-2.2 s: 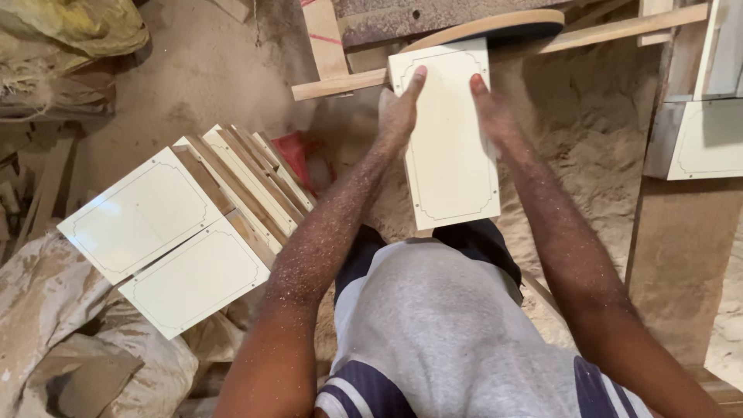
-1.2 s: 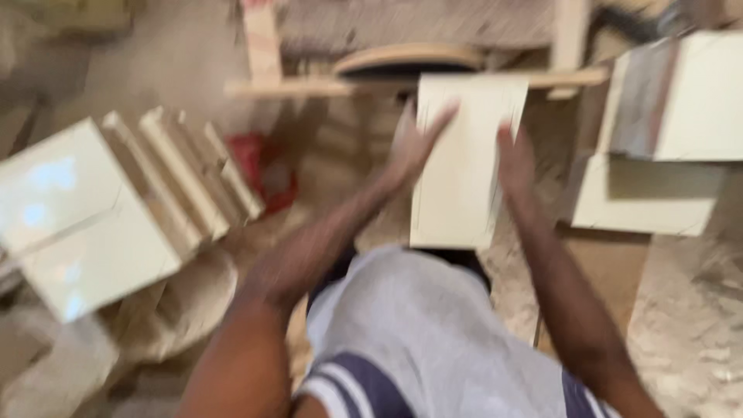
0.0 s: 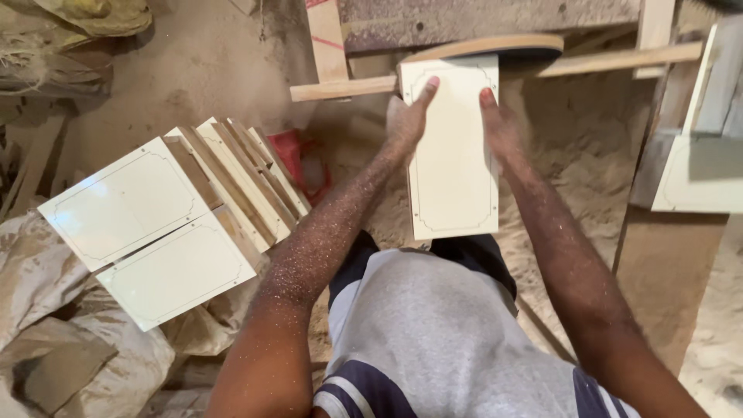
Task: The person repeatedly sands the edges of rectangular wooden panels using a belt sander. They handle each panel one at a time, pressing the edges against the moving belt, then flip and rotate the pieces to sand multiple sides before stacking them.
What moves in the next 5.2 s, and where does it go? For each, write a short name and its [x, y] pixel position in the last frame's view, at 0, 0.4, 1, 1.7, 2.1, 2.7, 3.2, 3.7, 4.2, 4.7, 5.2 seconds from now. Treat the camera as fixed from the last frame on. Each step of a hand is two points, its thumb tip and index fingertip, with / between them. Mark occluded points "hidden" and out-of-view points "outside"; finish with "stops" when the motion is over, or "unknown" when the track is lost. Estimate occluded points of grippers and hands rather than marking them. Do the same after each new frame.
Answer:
cream-faced wooden box panel: [453, 147] [485, 162] [499, 171] [474, 102] [523, 96] [577, 103] [497, 166] [454, 127] [456, 130] [476, 127] [513, 140]
left hand: [433, 80]/[416, 96] [481, 87]/[436, 103] [453, 141]/[392, 90] [415, 88]/[414, 101] [459, 78]/[449, 93] [512, 80]/[472, 99] [507, 135]/[476, 97] [437, 68]/[435, 74] [442, 70]/[435, 82] [463, 61]/[431, 81] [506, 179]/[488, 111]
right hand: [485, 94]/[473, 107] [534, 104]/[519, 107] [548, 184]/[564, 147] [556, 90]/[534, 96] [614, 83]/[583, 93] [677, 92]/[643, 97] [528, 150]/[523, 125] [485, 77]/[474, 85] [490, 78]/[483, 97] [514, 75]/[505, 92] [533, 179]/[569, 114]

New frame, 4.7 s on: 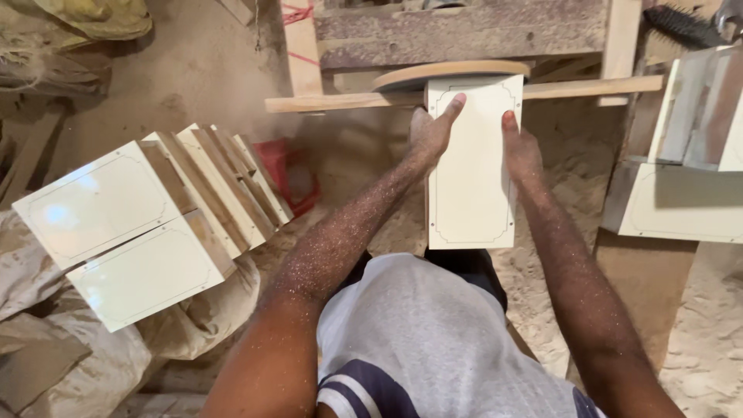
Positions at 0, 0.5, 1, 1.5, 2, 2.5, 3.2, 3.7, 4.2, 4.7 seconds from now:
cream-faced wooden box panel: [472, 161] [521, 183] [470, 131] [467, 117] [483, 114] [515, 120] [605, 246] [702, 311] [729, 293] [737, 277]
left hand: [460, 100]/[429, 115] [502, 216]/[485, 151] [397, 128]/[399, 129] [407, 103]/[402, 115] [422, 99]/[412, 117] [450, 91]/[419, 110] [533, 262]/[513, 204] [537, 285]/[541, 256] [448, 272]/[444, 250] [355, 213]/[317, 201]
right hand: [509, 116]/[499, 129] [528, 218]/[562, 158] [544, 136]/[516, 133] [539, 109]/[526, 118] [562, 106]/[540, 112] [604, 109]/[582, 117] [635, 283]/[623, 247] [711, 340]/[677, 313] outside [620, 248]/[635, 240]

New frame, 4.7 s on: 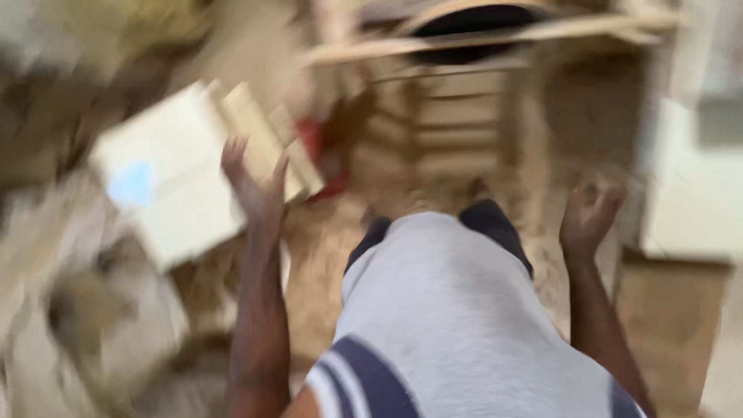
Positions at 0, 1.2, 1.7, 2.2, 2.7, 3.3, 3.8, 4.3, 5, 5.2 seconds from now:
cream-faced wooden box panel: [192, 215] [221, 217] [379, 185] [436, 143] [413, 113] [432, 122] [465, 143] [457, 174] [413, 88] [415, 86]
left hand: [286, 155]/[243, 138] [184, 276]/[196, 265] [338, 215]/[316, 170] [418, 84]/[386, 100] [384, 48]/[381, 70] [397, 55]/[397, 70] [436, 73]/[418, 99] [458, 205]/[446, 146] [354, 74]/[370, 85] [355, 66]/[369, 81]
right hand: [572, 197]/[586, 187] [439, 235]/[444, 217] [414, 207]/[415, 178] [478, 95]/[461, 98] [434, 47]/[435, 63] [444, 56]/[451, 82] [492, 82]/[485, 100] [491, 212]/[509, 158] [499, 67]/[480, 78] [500, 62]/[483, 71]

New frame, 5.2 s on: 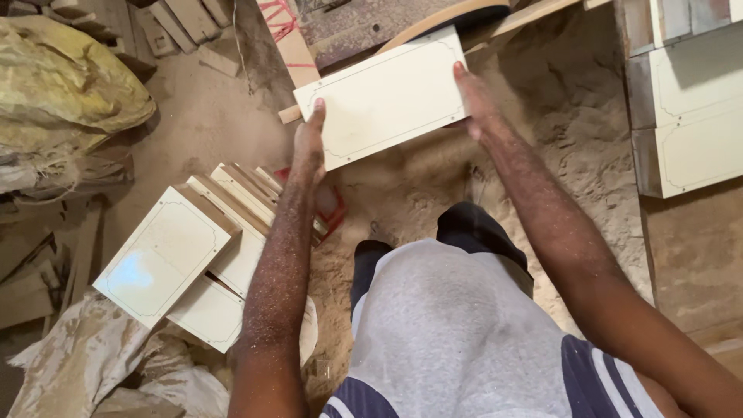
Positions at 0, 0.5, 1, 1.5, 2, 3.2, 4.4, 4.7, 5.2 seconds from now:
cream-faced wooden box panel: [384, 99] [402, 87] [449, 82] [416, 140] [368, 128] [392, 120] [362, 93] [371, 94] [399, 85]
left hand: [321, 102]/[338, 109] [331, 89]/[345, 99] [374, 81]/[358, 106] [409, 150]/[376, 106] [338, 80]/[345, 86] [357, 61]/[348, 86] [300, 97]/[317, 107] [311, 95]/[323, 109] [333, 87]/[341, 102]
right hand: [462, 62]/[448, 70] [480, 53]/[465, 68] [531, 47]/[522, 54] [430, 164]/[441, 118] [385, 80]/[393, 81] [399, 68]/[410, 75] [434, 67]/[424, 74] [443, 63]/[435, 74] [470, 51]/[461, 64]

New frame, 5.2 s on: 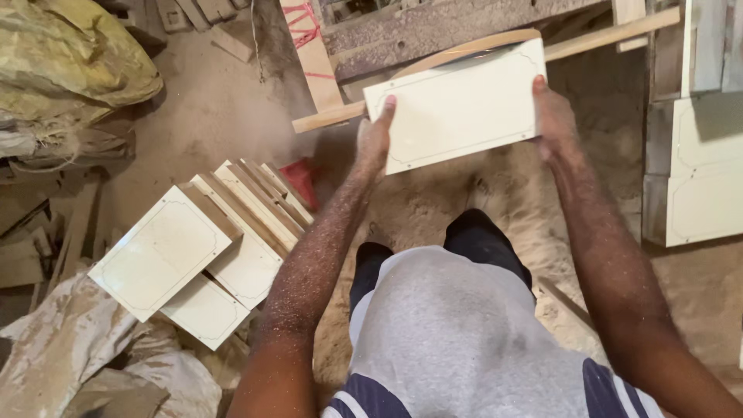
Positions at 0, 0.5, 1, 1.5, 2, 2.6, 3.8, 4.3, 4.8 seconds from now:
cream-faced wooden box panel: [457, 107] [474, 98] [552, 216] [595, 286] [539, 221] [421, 129] [570, 219] [644, 257] outside
left hand: [390, 103]/[390, 116] [414, 90]/[389, 114] [442, 233]/[405, 176] [464, 278]/[430, 213] [425, 189]/[393, 156] [339, 125]/[347, 129] [446, 215]/[414, 166] [466, 207]/[438, 171] [420, 246]/[413, 225]
right hand: [541, 80]/[522, 90] [577, 71]/[563, 81] [580, 186]/[585, 178] [566, 236]/[596, 199] [576, 194]/[554, 170] [475, 96]/[468, 97] [640, 184]/[638, 129] [584, 228]/[582, 208] outside

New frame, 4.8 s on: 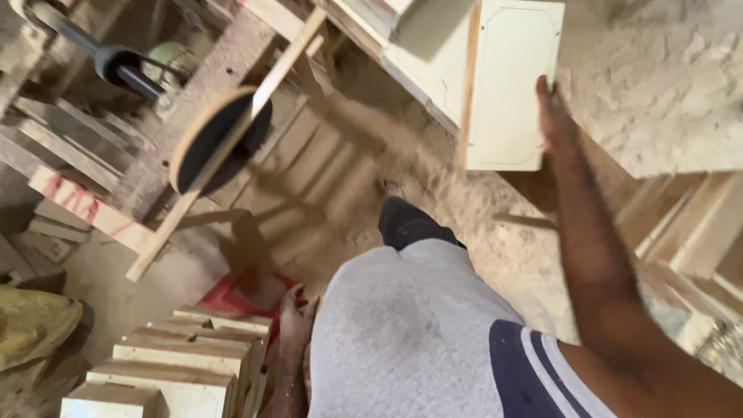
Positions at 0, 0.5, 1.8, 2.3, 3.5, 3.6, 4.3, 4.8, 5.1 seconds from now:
cream-faced wooden box panel: [513, 87] [501, 45] hidden [412, 87] stops
cream-faced wooden box panel: [104, 406] hidden outside [199, 292] [221, 249] [226, 250] [240, 231] [233, 229] [232, 257]
left hand: [317, 299]/[302, 287] [312, 303]/[297, 295] outside [243, 321]/[159, 354] [170, 237]/[195, 234] [172, 236]/[196, 234] [184, 212]/[211, 221] [196, 210]/[198, 202] [263, 280]/[209, 253]
right hand: [544, 79]/[554, 84] [510, 23]/[519, 10] [350, 263]/[351, 241] [263, 281]/[268, 245] [197, 209]/[229, 204] [201, 209]/[235, 205] [211, 188]/[241, 183] [207, 177]/[231, 145] [269, 262]/[248, 221]

